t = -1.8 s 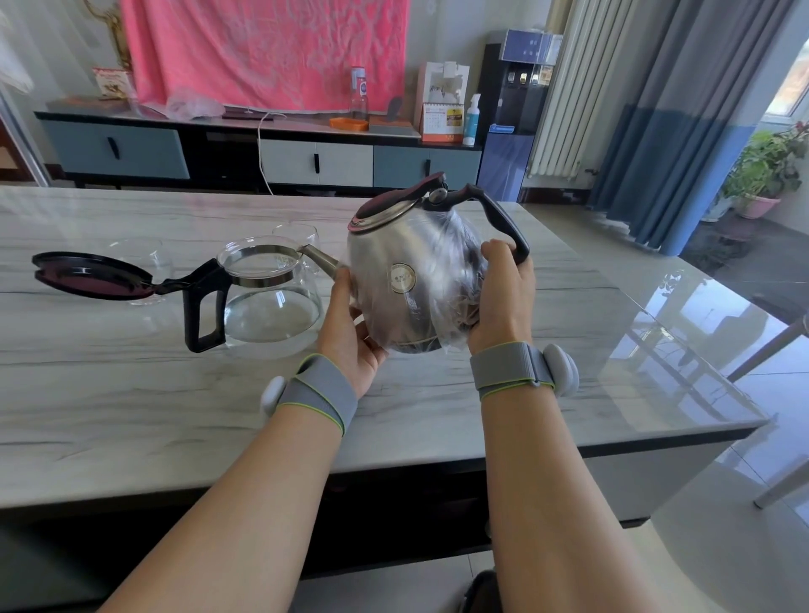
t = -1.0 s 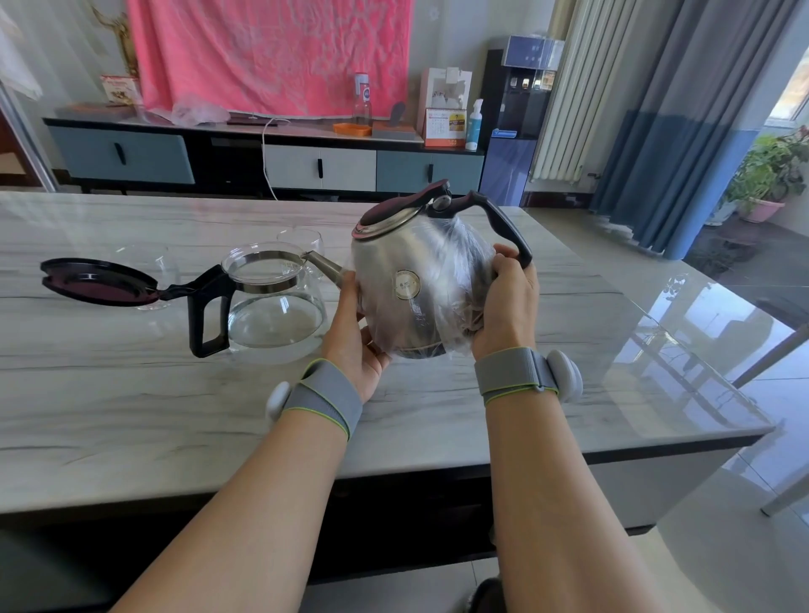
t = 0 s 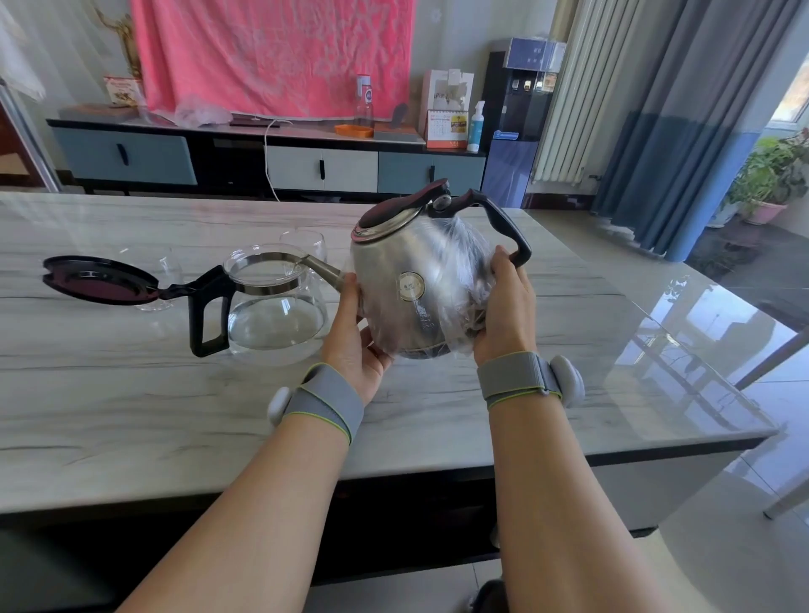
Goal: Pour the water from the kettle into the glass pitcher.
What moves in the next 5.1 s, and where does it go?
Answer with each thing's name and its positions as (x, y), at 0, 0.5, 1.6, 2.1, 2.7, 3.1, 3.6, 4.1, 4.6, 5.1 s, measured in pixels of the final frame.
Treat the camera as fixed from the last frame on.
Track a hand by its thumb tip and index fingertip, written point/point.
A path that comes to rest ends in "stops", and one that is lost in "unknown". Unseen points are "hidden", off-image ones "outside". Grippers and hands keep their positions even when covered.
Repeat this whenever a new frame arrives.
right hand: (490, 252)/(480, 247) (484, 250)/(467, 271) (512, 247)/(475, 247) (509, 247)/(476, 247) (507, 248)/(479, 254) (507, 248)/(478, 254) (507, 249)/(481, 259) (510, 245)/(475, 252) stops

